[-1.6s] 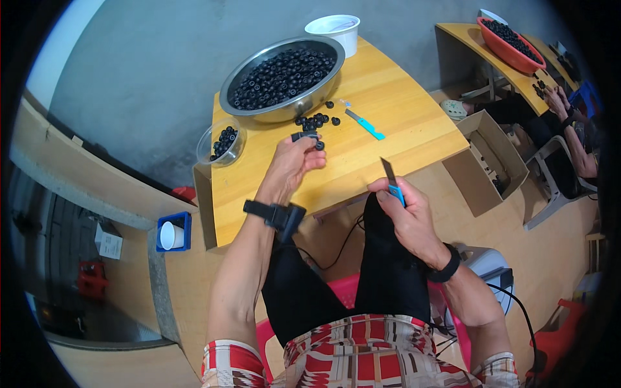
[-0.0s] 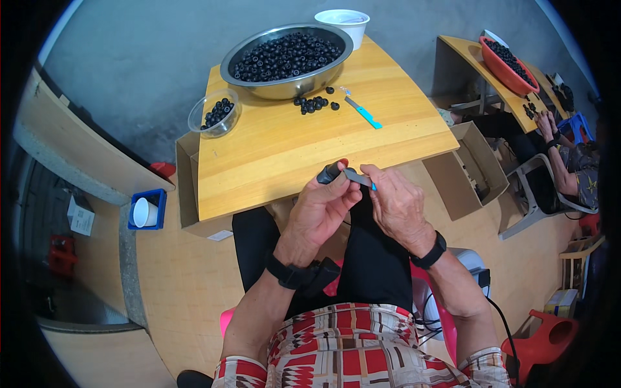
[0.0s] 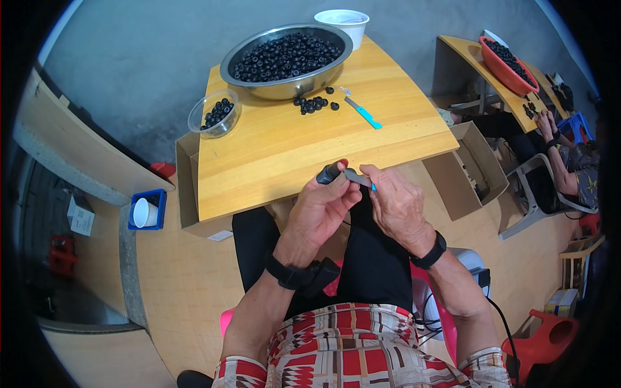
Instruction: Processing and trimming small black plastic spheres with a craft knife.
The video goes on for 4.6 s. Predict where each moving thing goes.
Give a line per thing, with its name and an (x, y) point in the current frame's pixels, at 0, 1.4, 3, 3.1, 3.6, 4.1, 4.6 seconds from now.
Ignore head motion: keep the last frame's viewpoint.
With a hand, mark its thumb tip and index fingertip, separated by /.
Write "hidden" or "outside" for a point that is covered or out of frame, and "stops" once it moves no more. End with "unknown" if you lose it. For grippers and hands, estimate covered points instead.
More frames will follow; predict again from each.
craft knife with blue handle: (368, 183) (387, 187) (369, 193) (369, 193) (388, 164) (382, 173) (393, 166)
small black plastic sphere: (351, 172) (360, 183) (358, 184) (358, 184) (356, 190) (360, 188) hidden
left hand: (341, 175)/(344, 165) (352, 179)/(368, 186) (343, 188)/(354, 178) (343, 188)/(353, 178) (345, 193)/(349, 187) (351, 191)/(353, 185) (227, 89)/(230, 90)

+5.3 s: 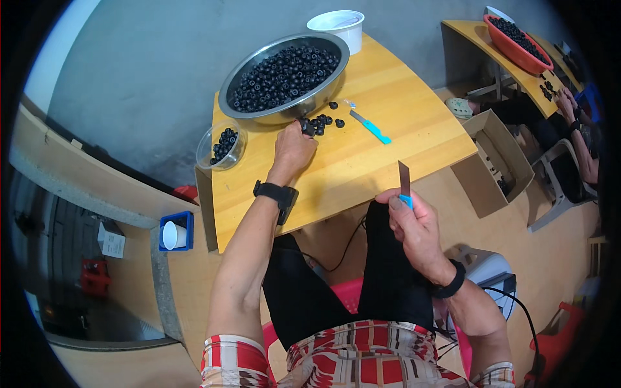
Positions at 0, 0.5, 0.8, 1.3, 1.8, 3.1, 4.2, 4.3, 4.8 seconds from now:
craft knife with blue handle: (406, 192) (388, 196) (375, 216) (375, 219) (374, 216) (390, 222) (394, 213) (386, 220) (377, 225)
small black plastic sphere: (309, 131) (342, 187) (347, 204) (359, 211) (355, 210) (365, 215) (360, 217) (361, 219) (365, 219)
left hand: (312, 141)/(305, 134) (337, 192)/(338, 177) (336, 206)/(346, 192) (346, 217)/(357, 202) (344, 213)/(355, 205) (355, 216)/(364, 209) (347, 221)/(360, 207) (346, 221)/(360, 206) (347, 225)/(360, 212)
right hand: (394, 199)/(380, 202) (382, 203)/(377, 198) (381, 221)/(376, 207) (380, 224)/(374, 208) (382, 222)/(376, 206) (370, 225)/(366, 206) (385, 216)/(382, 203) (386, 223)/(381, 207) (383, 231)/(375, 208)

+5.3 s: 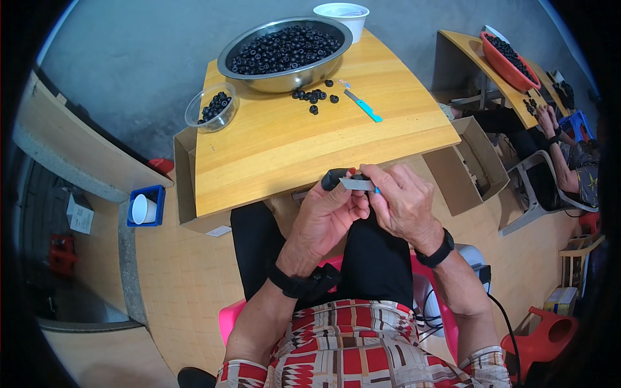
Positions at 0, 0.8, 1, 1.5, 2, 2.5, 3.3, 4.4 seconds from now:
craft knife with blue handle: (369, 186) (385, 171) (383, 169) (388, 167) (391, 167) (403, 159) (363, 186) (360, 185)
small black plastic sphere: (359, 178) (359, 184) (361, 187) (331, 159) hidden hidden hidden hidden
small black plastic sphere: (313, 110) (313, 110) (313, 110) (313, 110) (313, 110) (316, 103) (340, 169) (350, 177)
left hand: (342, 184)/(354, 174) (345, 186)/(354, 178) (351, 187)/(357, 179) (318, 158)/(325, 155) (277, 98)/(274, 98) (320, 114)/(307, 107) (333, 172)/(338, 158) (339, 182)/(343, 171)
right hand: (373, 195)/(368, 169) (373, 178)/(361, 168) (367, 178)/(356, 177) (368, 181)/(363, 168) (370, 176)/(366, 175) (384, 166)/(377, 165) (371, 191)/(365, 173) (367, 191)/(363, 172)

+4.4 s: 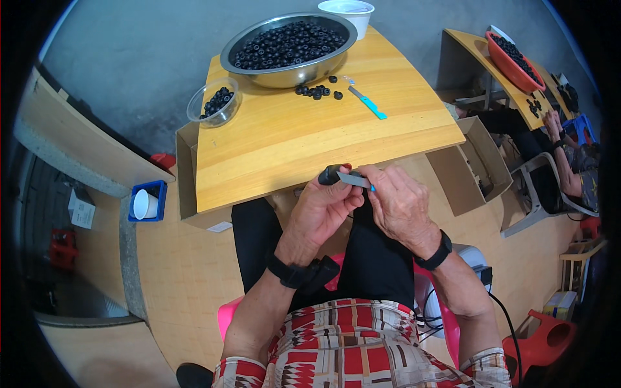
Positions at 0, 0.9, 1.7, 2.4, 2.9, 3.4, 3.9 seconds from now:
craft knife with blue handle: (364, 183) (385, 187) (387, 179) (371, 186) (367, 187) (387, 172) (388, 164)
small black plastic sphere: (354, 175) (363, 178) (360, 181) (360, 177) (358, 179) (364, 184) (355, 172)
left hand: (343, 180)/(347, 169) (353, 185)/(352, 168) (346, 182)/(362, 176) (345, 183)/(355, 169) (343, 185)/(351, 173) (350, 188)/(355, 178) (338, 173)/(342, 165)
right hand: (371, 190)/(368, 170) (370, 187)/(370, 170) (373, 181)/(366, 168) (375, 195)/(372, 173) (375, 195)/(369, 170) (375, 177)/(366, 171) (374, 170)/(363, 171)

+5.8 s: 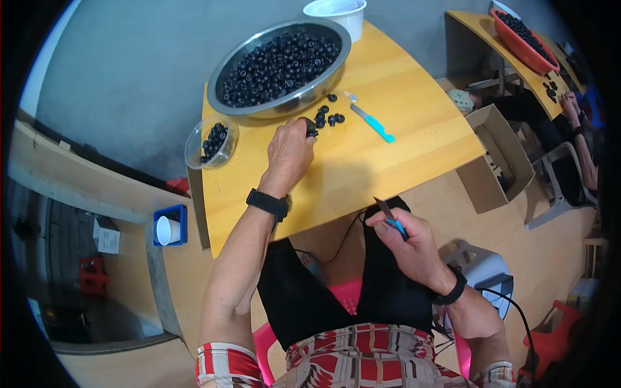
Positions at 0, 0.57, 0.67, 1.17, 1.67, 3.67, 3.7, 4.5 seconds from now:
craft knife with blue handle: hidden (393, 204) (395, 202) (365, 227) (362, 229) (371, 236) stops
small black plastic sphere: (311, 132) (320, 138) (329, 166) (346, 210) (350, 221) (352, 233) stops
left hand: (308, 141)/(303, 133) (318, 149)/(321, 137) (320, 168)/(329, 154) (331, 214)/(337, 201) (336, 227)/(342, 213) (333, 240)/(347, 228) (333, 240)/(346, 228) (338, 242)/(348, 231)

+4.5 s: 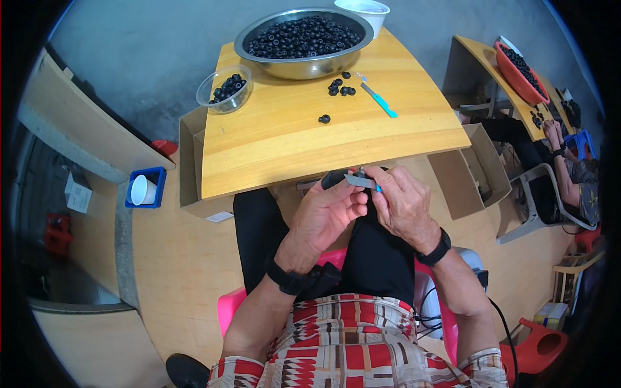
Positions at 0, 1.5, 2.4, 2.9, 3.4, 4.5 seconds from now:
craft knife with blue handle: (371, 184) (412, 157) (398, 156) (383, 169) (383, 168) (393, 169)
small black plastic sphere: (360, 175) (302, 107) hidden hidden hidden hidden
small black plastic sphere: (324, 119) (324, 119) (360, 136) (371, 156) (373, 159) (374, 166)
left hand: (347, 179)/(356, 173) (290, 109)/(296, 107) (353, 137)/(356, 130) (362, 158)/(364, 145) (363, 161)/(367, 152) (363, 159)/(367, 154)
right hand: (375, 193)/(372, 169) (397, 160)/(386, 162) (393, 161)/(390, 156) (387, 179)/(387, 162) (387, 179)/(390, 161) (379, 171)/(377, 154)

